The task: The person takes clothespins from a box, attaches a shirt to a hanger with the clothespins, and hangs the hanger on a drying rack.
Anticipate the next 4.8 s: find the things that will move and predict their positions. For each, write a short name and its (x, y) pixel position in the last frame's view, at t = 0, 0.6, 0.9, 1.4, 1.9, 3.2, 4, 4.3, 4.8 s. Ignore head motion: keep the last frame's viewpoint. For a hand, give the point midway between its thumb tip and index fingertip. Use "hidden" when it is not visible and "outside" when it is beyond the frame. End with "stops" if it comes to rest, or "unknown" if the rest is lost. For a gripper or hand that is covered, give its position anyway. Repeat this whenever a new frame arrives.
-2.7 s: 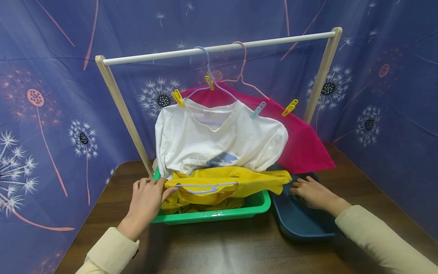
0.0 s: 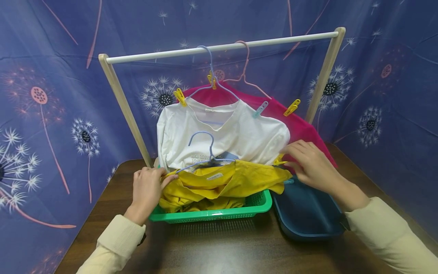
yellow clothespin: (279, 161) (269, 161) (266, 161) stops
left hand: (174, 182) (175, 180) (176, 180) (176, 181) (178, 180) (164, 183) stops
right hand: (289, 160) (280, 158) (275, 159) (275, 159) (272, 161) (298, 170) (293, 178) (291, 179) (290, 182)

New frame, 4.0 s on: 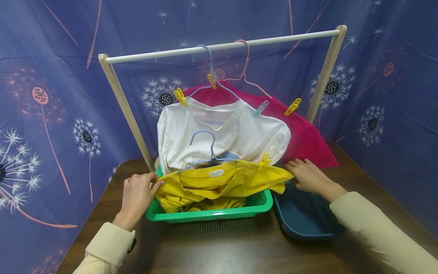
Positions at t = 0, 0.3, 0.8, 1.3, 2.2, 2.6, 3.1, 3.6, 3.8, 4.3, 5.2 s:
light blue clothespin: hidden hidden hidden hidden hidden hidden hidden (297, 172) (298, 168) (295, 160) (280, 155)
right hand: (294, 178) (292, 178) (291, 182) (290, 181) (292, 187) (294, 187) (298, 179) (301, 171) (302, 167) (299, 163) (284, 157)

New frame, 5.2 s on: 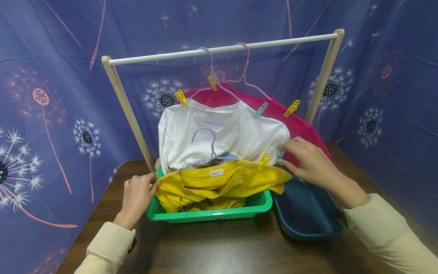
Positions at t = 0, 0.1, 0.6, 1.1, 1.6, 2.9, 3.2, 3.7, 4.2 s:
yellow T-shirt: (216, 185) (216, 185) (216, 185) (216, 186) (214, 186) (211, 192) (210, 191) (206, 192) (204, 192)
light blue clothespin: (280, 155) (275, 154) (264, 154) (247, 161) (227, 171) (185, 165) (178, 164) (171, 165) (172, 167)
right hand: (284, 157) (280, 157) (264, 155) (248, 164) (228, 174) (186, 167) (180, 165) (173, 164) (174, 167)

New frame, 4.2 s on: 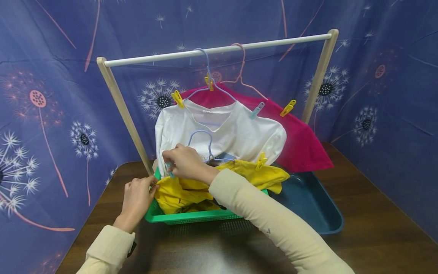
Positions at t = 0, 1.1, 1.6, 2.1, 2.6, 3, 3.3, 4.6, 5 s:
yellow T-shirt: (202, 193) (201, 194) (205, 194) (211, 193) (213, 188) (214, 186) (214, 186) (213, 186) (212, 183)
blue wire hanger: (210, 155) (211, 153) (210, 153) (210, 148) (211, 153) (211, 152) (211, 152) (210, 154) (203, 145)
left hand: (160, 186) (161, 186) (160, 186) (161, 186) (162, 186) (162, 186) (162, 186) (161, 187) (153, 178)
right hand: (171, 168) (170, 171) (173, 169) (188, 170) (219, 167) (249, 154) (264, 155) (276, 169) (277, 163)

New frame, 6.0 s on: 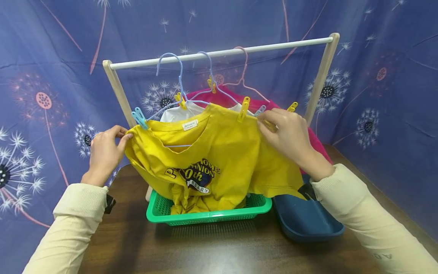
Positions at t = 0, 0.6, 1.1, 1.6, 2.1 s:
yellow T-shirt: (205, 160) (200, 148) (199, 147) (199, 153) (200, 155)
blue wire hanger: (183, 94) (175, 73) (175, 74) (175, 84) (176, 88)
yellow clothespin: (244, 108) (232, 88) (227, 86) (225, 96) (226, 101)
light blue clothespin: (140, 118) (133, 98) (134, 99) (136, 106) (140, 109)
left hand: (131, 134) (122, 113) (120, 114) (123, 120) (127, 126)
right hand: (264, 120) (251, 97) (246, 94) (243, 106) (247, 113)

